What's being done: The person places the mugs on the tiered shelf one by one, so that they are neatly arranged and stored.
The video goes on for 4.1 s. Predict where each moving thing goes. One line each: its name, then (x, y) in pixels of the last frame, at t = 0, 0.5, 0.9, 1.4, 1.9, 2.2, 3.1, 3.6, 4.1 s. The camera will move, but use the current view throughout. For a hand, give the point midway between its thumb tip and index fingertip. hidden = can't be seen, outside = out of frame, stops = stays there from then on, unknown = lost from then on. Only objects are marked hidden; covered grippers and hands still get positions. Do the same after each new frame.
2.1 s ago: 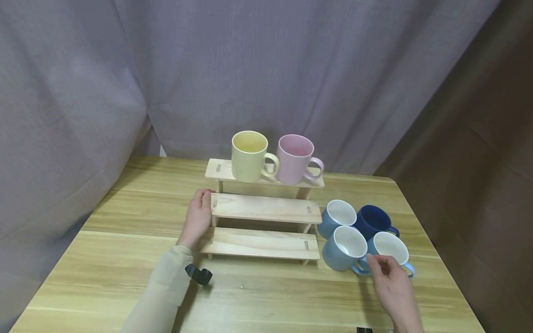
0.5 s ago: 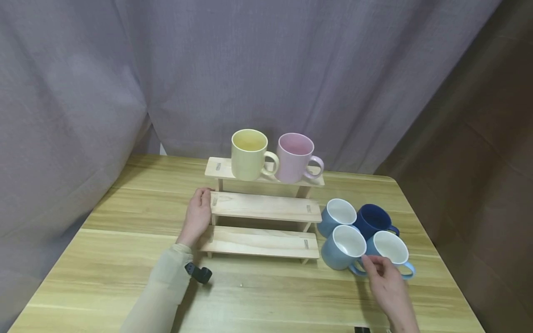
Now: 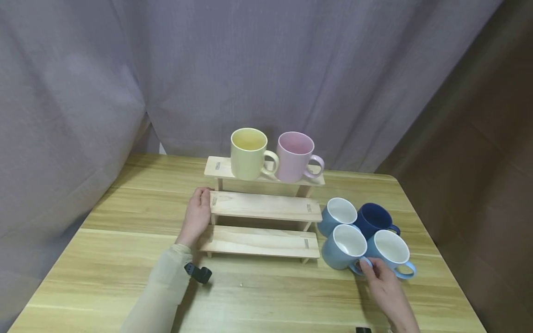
light blue mug: (344, 247) (343, 248) (342, 249) (343, 249) (342, 245) (345, 244) (341, 227) (334, 220) (305, 207)
right hand: (370, 259) (368, 261) (368, 261) (369, 261) (369, 258) (373, 256) (371, 242) (363, 232) (333, 216)

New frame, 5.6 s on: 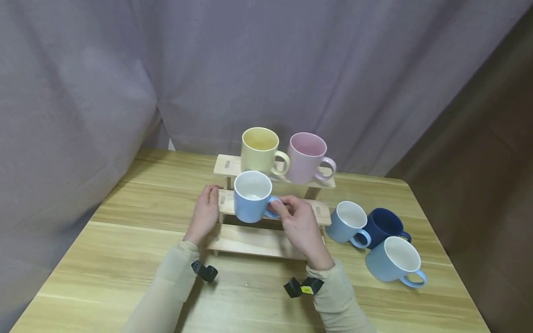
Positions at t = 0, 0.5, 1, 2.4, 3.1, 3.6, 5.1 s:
right hand: (280, 201) (280, 201) (280, 203) (322, 219) (342, 226) (354, 228) (394, 241)

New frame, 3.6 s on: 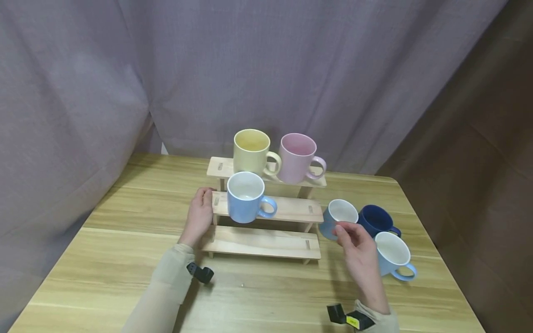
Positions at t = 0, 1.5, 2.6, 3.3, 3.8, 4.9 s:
right hand: (345, 224) (384, 236) (400, 244) (412, 248) (420, 253) (419, 262)

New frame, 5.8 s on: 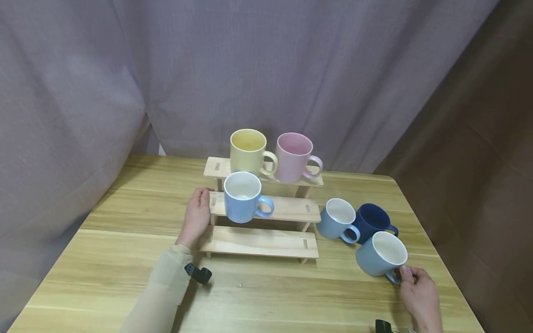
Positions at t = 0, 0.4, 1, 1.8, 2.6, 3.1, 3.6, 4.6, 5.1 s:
light blue mug: (381, 254) (381, 253) (382, 254) (383, 239) (335, 213) (311, 206) (299, 202) (293, 199) (294, 199)
right hand: (413, 265) (410, 266) (413, 268) (413, 256) (365, 223) (339, 213) (328, 207) (321, 200) (341, 206)

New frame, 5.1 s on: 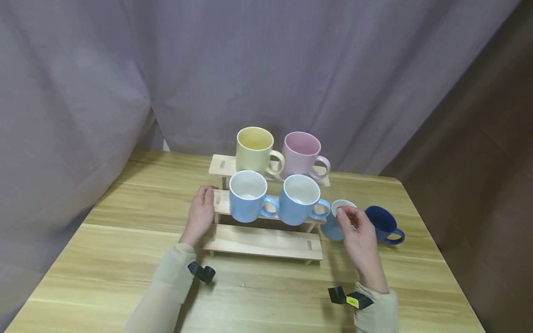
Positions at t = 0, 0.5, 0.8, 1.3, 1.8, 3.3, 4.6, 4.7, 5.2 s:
light blue mug: (339, 219) (339, 219) (339, 219) (339, 219) (339, 219) (339, 219) (343, 222) (343, 223) (351, 227)
right hand: (348, 208) (379, 220) (390, 225) (391, 227) (386, 229) (373, 226) (364, 235) (365, 236) (375, 239)

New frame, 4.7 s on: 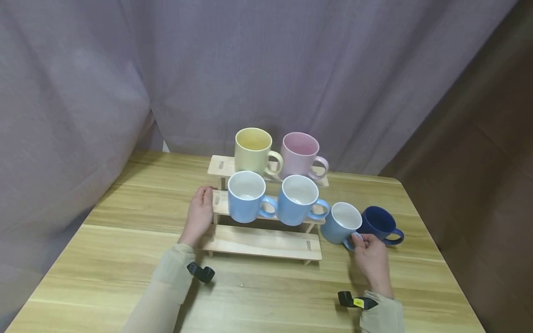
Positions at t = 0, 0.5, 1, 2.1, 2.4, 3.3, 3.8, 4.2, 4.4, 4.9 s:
light blue mug: (341, 223) (349, 227) (358, 223) (291, 237) (266, 239) (257, 237) stops
right hand: (364, 236) (374, 239) (386, 238) (322, 246) (295, 246) (285, 242) stops

